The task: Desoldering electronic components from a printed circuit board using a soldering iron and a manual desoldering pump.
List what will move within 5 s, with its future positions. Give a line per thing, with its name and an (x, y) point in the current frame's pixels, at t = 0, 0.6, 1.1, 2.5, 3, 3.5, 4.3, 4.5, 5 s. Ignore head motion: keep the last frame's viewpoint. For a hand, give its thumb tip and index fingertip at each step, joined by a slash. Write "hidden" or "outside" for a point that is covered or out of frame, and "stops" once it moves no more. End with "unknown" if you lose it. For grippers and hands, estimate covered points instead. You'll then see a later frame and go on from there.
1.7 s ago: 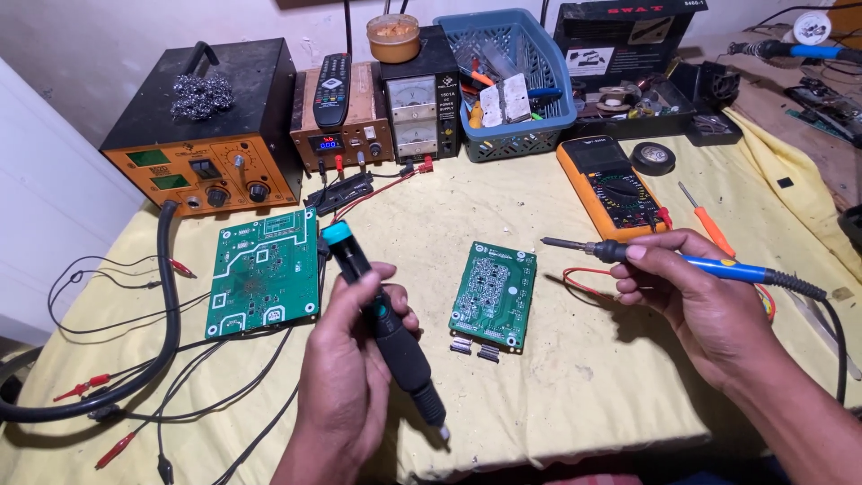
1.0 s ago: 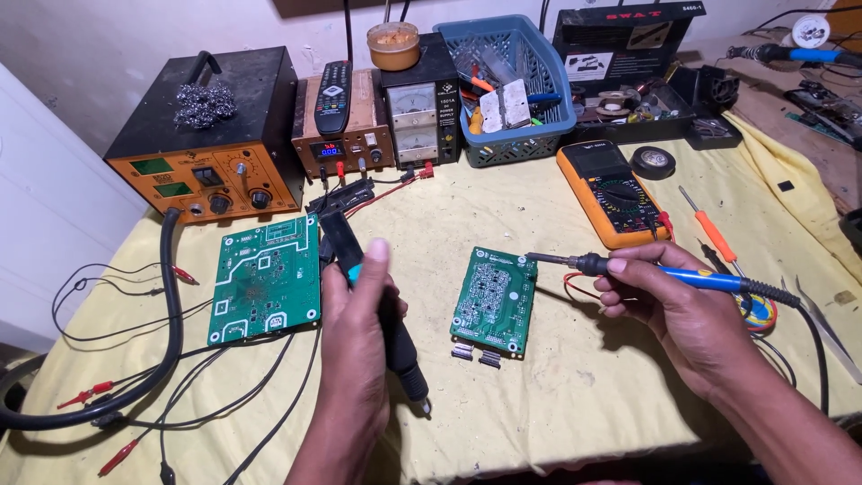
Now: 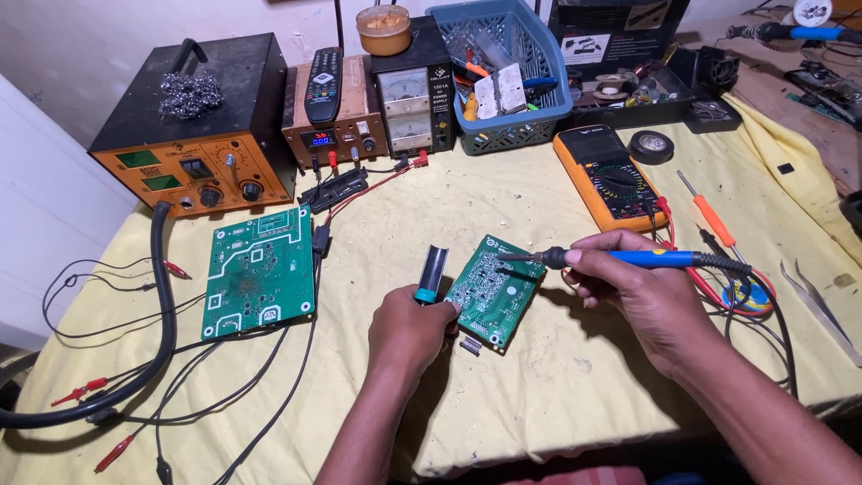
black and teal desoldering pump: (415, 330) (419, 330) (421, 326) (417, 324) (418, 325) (368, 231) (409, 225) (411, 225) (420, 223)
blue-handled soldering iron: (613, 259) (595, 262) (590, 249) (581, 235) (581, 240) stops
left hand: (452, 305)/(452, 315) (450, 313)/(437, 291) (452, 307)/(447, 289) (454, 308)/(446, 283) (452, 310)/(450, 296) (365, 201)/(354, 190) (400, 208)/(384, 201) (403, 206)/(387, 198) (412, 208)/(398, 202)
right hand: (566, 257)/(574, 253) (545, 265)/(549, 261) (545, 260)/(547, 255) (544, 258)/(542, 248) stops

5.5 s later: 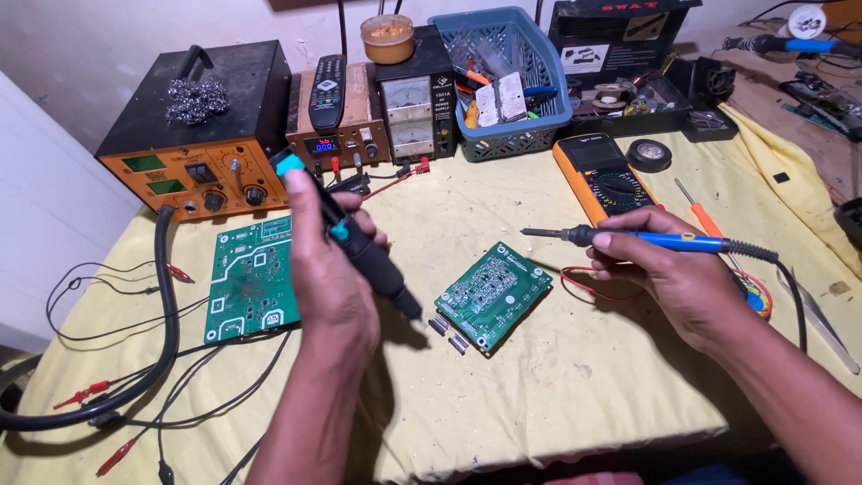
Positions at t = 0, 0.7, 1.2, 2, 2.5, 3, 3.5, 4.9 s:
black and teal desoldering pump: (357, 247) (395, 322) (415, 329) (420, 329) (421, 327) (422, 326) (422, 327) (405, 316)
blue-handled soldering iron: (636, 240) (625, 263) (585, 267) (591, 266) (591, 267) (591, 264) (588, 262) (584, 265)
left hand: (291, 179)/(354, 199) (413, 238)/(424, 264) (451, 307)/(440, 303) (459, 312)/(451, 301) (456, 308)/(457, 301) (457, 309)/(459, 301) (458, 310)/(458, 300) (448, 289)/(435, 286)
right hand: (599, 239)/(602, 233) (588, 263)/(590, 255) (541, 273)/(545, 261) stops

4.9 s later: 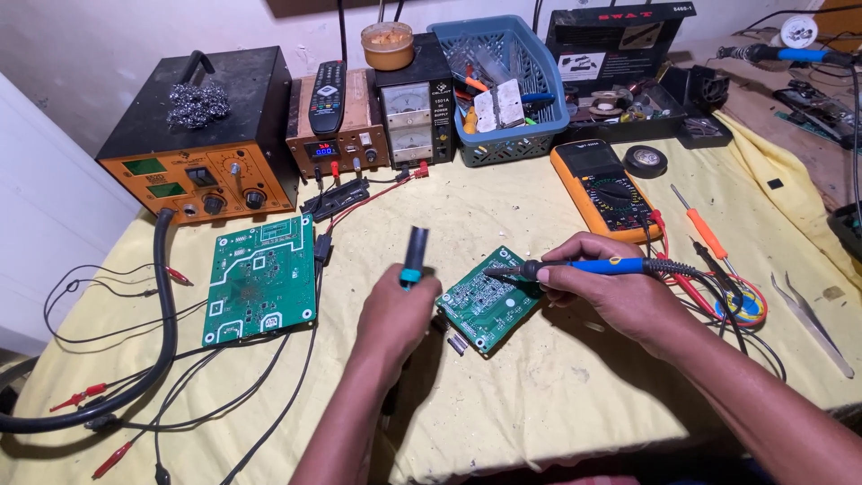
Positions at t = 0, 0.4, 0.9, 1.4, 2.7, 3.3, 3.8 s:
black and teal desoldering pump: (403, 319) (390, 225) (413, 226) (421, 222) (363, 251) (377, 264) (372, 315)
blue-handled soldering iron: (579, 268) (581, 267) (579, 267) (578, 267) (621, 241) (635, 234) (671, 230)
left hand: (445, 292)/(432, 289) (383, 197)/(370, 190) (404, 206)/(392, 202) (415, 201)/(404, 197) (330, 196)/(345, 184) (376, 214)/(361, 182) (338, 232)/(367, 228)
right hand: (540, 276)/(540, 265) (541, 276)/(541, 264) (542, 276)/(540, 264) (540, 277)/(541, 263) (570, 233)/(577, 220) (592, 217)/(598, 212) (632, 207)/(645, 212)

